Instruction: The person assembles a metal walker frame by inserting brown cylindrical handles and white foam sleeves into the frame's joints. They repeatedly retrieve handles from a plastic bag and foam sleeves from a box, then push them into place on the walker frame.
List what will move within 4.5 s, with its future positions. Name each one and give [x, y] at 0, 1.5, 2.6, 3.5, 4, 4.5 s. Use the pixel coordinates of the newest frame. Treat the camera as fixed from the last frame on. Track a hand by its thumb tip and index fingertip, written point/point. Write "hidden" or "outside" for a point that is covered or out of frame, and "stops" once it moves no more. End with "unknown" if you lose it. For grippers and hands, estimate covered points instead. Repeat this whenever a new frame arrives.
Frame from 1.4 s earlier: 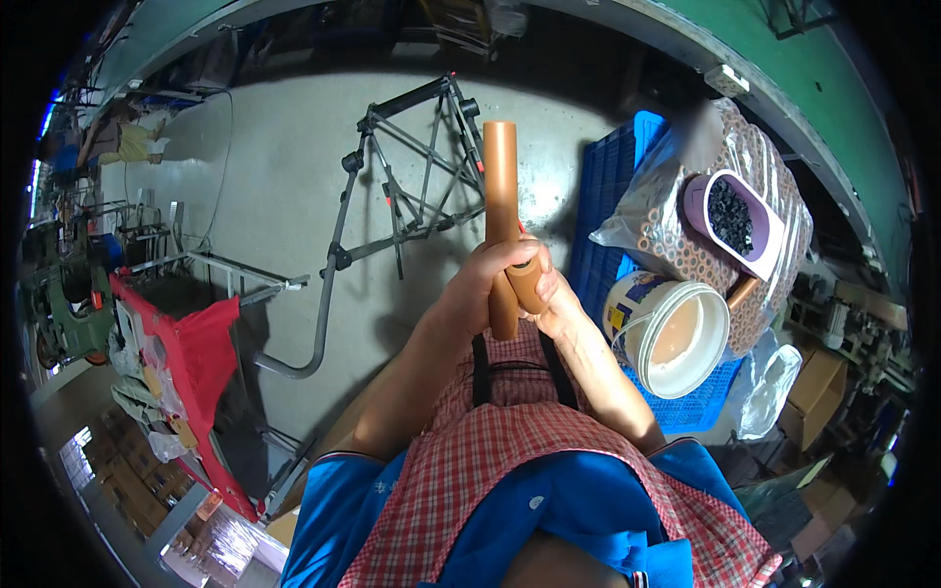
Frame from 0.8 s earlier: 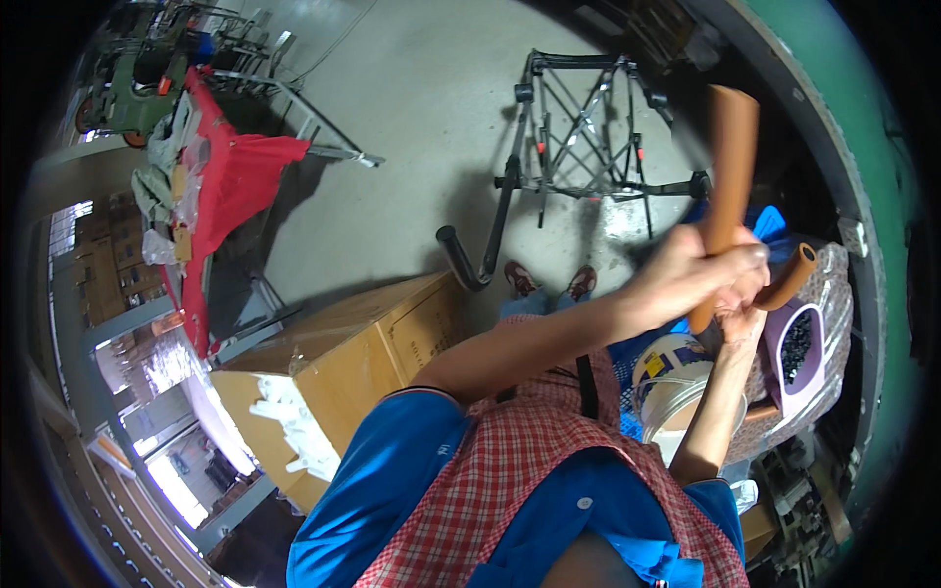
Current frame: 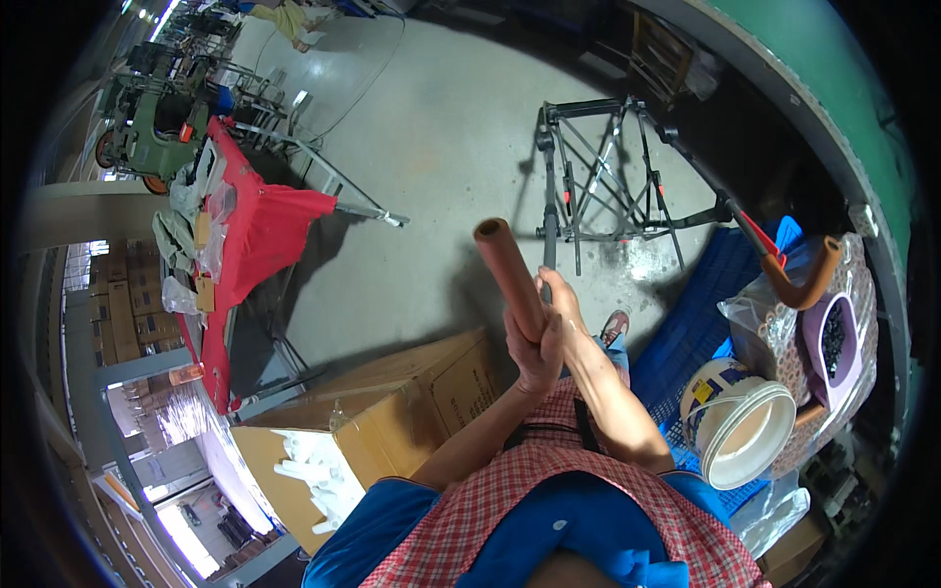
brown cylindrical handle: [513, 282] [541, 306] [669, 180] [547, 311] stops
white foam sleeve: hidden hidden hidden [350, 486] [520, 477] [779, 424]
white foam sleeve: hidden hidden hidden [373, 478] [485, 457] [764, 431]
left hand: [548, 301]/[535, 286] [536, 301]/[515, 264] [386, 468]/[372, 459] [332, 464]/[342, 442] [471, 390]/[526, 395] [691, 398]/[694, 407]
right hand: [538, 265]/[532, 276] [567, 291]/[540, 291] [605, 210]/[581, 228] [418, 477]/[367, 486] [492, 493]/[473, 482] [774, 419]/[777, 417]

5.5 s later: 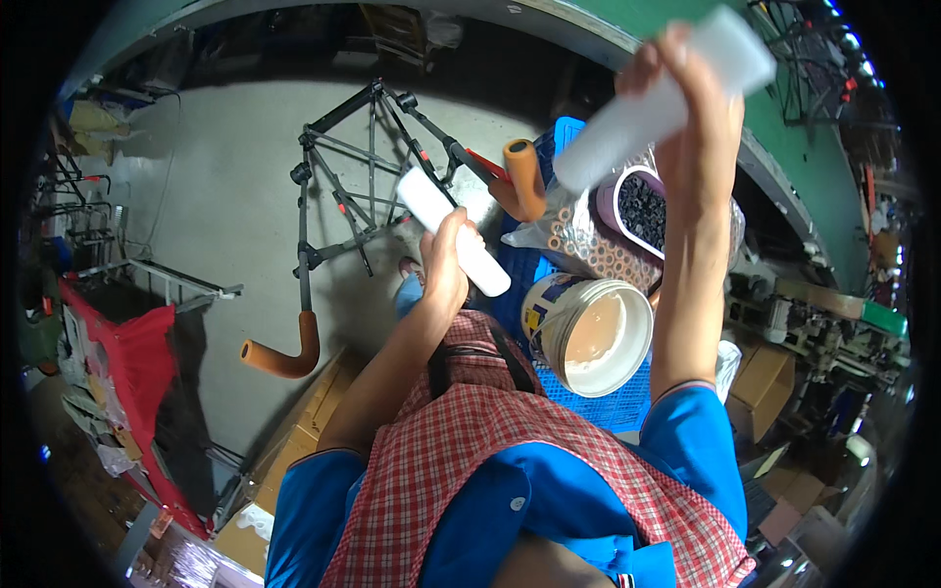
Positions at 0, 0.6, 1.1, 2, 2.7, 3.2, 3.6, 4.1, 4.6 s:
black metal walker frame: [360, 173] [360, 173] [360, 173] [365, 180] [325, 162] [337, 178] [345, 161] [276, 177] hidden
brown cylindrical handle: [288, 362] [288, 362] [288, 362] [322, 323] [306, 323] hidden hidden hidden hidden
white foam sleeve: [662, 103] [536, 181] [536, 181] [536, 181] [536, 181] [536, 181] [536, 181] [536, 181] hidden
white foam sleeve: [453, 232] [503, 203] [434, 195] [265, 343] [297, 346] [303, 361] [303, 361] [303, 361] hidden
left hand: [465, 213]/[466, 215] [504, 176]/[523, 178] [464, 201]/[453, 149] [275, 327]/[235, 302] [315, 363]/[283, 340] [337, 293]/[321, 278] [345, 250]/[339, 248] [113, 88]/[112, 127] unknown
right hand: [674, 51]/[649, 62] outside [428, 150]/[411, 96] [329, 299]/[318, 326] [203, 344]/[199, 279] [390, 265]/[389, 238] [457, 161]/[464, 157] outside unknown

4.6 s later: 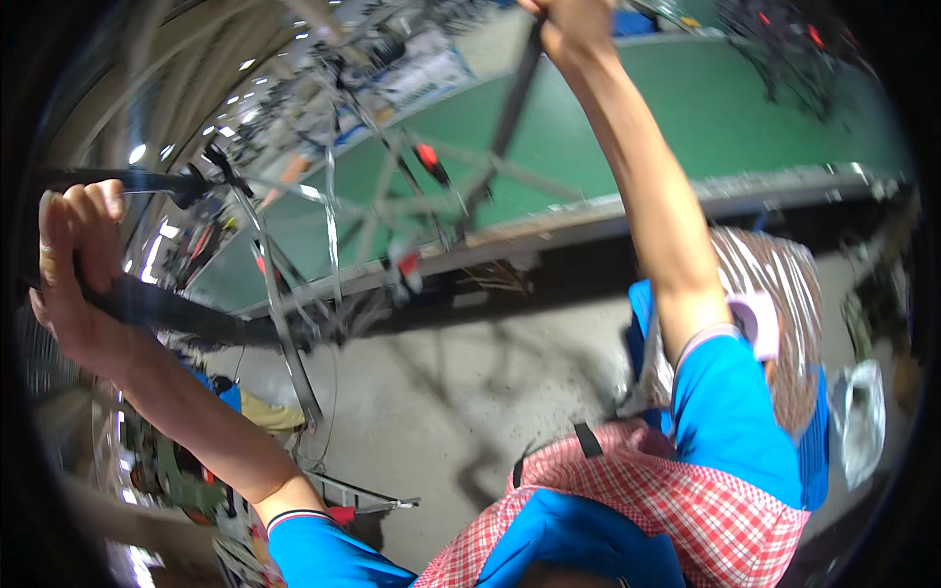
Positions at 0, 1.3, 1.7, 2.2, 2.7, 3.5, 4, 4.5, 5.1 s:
black metal walker frame: [360, 220] [500, 121] stops
black metal walker frame: hidden hidden [215, 424] [215, 424] [215, 424] [215, 424] [206, 431] [345, 419] [330, 441]
left hand: [49, 210]/[81, 272] [476, 481]/[480, 479] [517, 439]/[523, 442] [493, 463]/[500, 464] [468, 469]/[475, 468] [274, 454]/[267, 466] [282, 441]/[284, 452] [415, 402]/[430, 404] [401, 422]/[407, 419]
right hand: outside [737, 350]/[741, 337] [735, 313]/[737, 305] [704, 301]/[715, 282] [569, 380]/[571, 385] [411, 415]/[411, 419] [419, 429]/[428, 433] [417, 386]/[415, 379] [403, 430]/[391, 413]

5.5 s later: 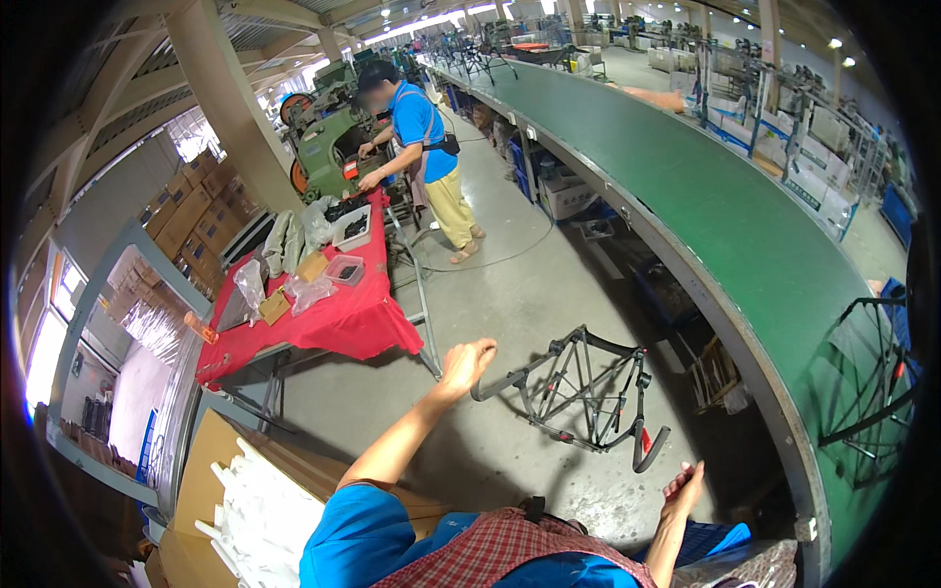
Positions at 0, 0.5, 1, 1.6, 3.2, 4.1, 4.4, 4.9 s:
black metal walker frame: [581, 390] [549, 408] [565, 393] [584, 384] [578, 412] [593, 427] [586, 417] [586, 417]
left hand: [490, 348]/[490, 340] [491, 344]/[493, 333] [494, 349]/[497, 352] [477, 353]/[485, 349] [521, 340]/[525, 330] [625, 453]/[626, 453] outside outside
right hand: [702, 462]/[685, 467] [700, 450]/[694, 446] [678, 422]/[674, 422] [669, 417]/[659, 417] [640, 467]/[664, 453] outside outside outside

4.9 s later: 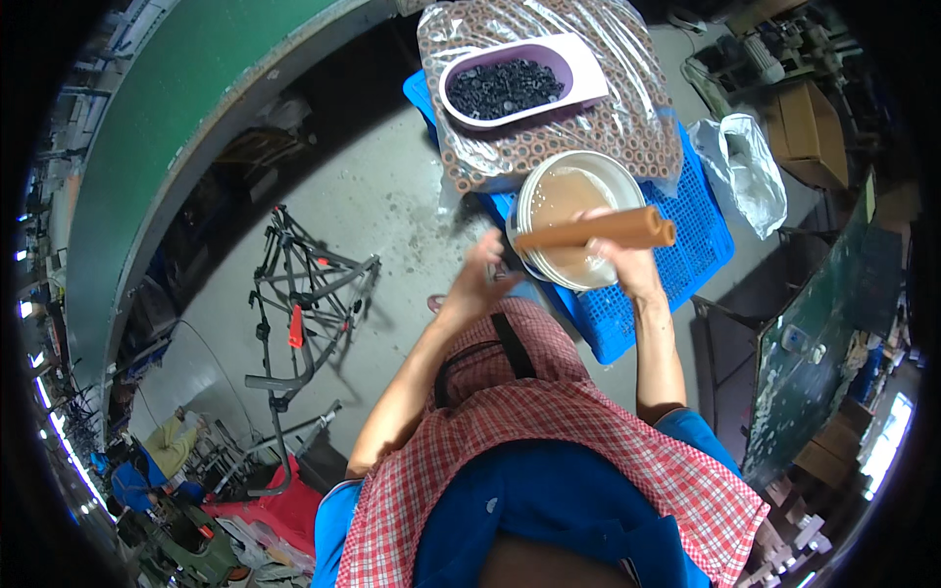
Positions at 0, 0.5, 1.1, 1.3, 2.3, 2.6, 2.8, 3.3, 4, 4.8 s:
black metal walker frame: [306, 301] [306, 301] [306, 301] [306, 301] [281, 315] [285, 313] [287, 312] [281, 318] [287, 302] [291, 294]
brown cylindrical handle: [588, 228] [619, 202] [173, 353] [192, 351] [286, 392] [295, 385] [285, 382] [304, 381] [295, 382] [310, 296]
brown cylindrical handle: [610, 240] [625, 221] [235, 452] [293, 374] [215, 379] [236, 371] [242, 374] [227, 373] [223, 375] [233, 281]
left hand: [506, 278]/[491, 240] [427, 292]/[433, 283] [260, 397]/[256, 385] [307, 349]/[313, 340] [259, 376]/[271, 368] [279, 372]/[292, 370] [288, 377]/[300, 379] [269, 370]/[283, 372] [267, 370]/[280, 369] [259, 266]/[279, 252]
right hand: [597, 238]/[591, 217] [619, 213]/[622, 201] [182, 325]/[192, 319] [181, 316]/[201, 317] [311, 364]/[312, 366] [298, 343]/[304, 356] [312, 334]/[335, 336] [327, 346]/[328, 352] [315, 344]/[315, 355] [337, 241]/[331, 248]

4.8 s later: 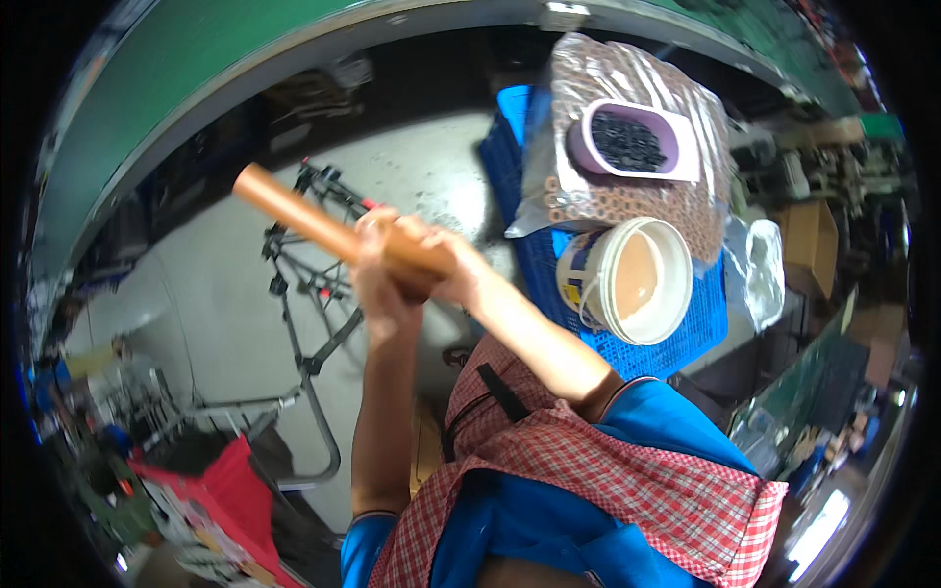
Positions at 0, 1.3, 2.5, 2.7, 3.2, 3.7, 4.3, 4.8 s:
black metal walker frame: [316, 265] [325, 259] [334, 286] [337, 283] [339, 272] [343, 263] stops
brown cylindrical handle: [415, 287] [450, 239] stops
brown cylindrical handle: [341, 235] [265, 516] [340, 470] [339, 455] [339, 467] stops
white foam sleeve: hidden hidden hidden [410, 575] [394, 530] outside [460, 510] [665, 281]
white foam sleeve: hidden hidden hidden [389, 542] [395, 533] outside [485, 526] [706, 324]
left hand: [360, 227]/[389, 219] [238, 455]/[266, 428] outside [429, 569]/[427, 566] [403, 517]/[385, 527] outside [467, 497]/[437, 476] [670, 282]/[668, 251]
right hand: [422, 228]/[410, 233] [336, 392]/[328, 424] [339, 353]/[341, 366] [334, 339]/[336, 354] [331, 344]/[333, 358] [392, 393]/[393, 392] [451, 521]/[421, 500] [702, 307]/[718, 295]

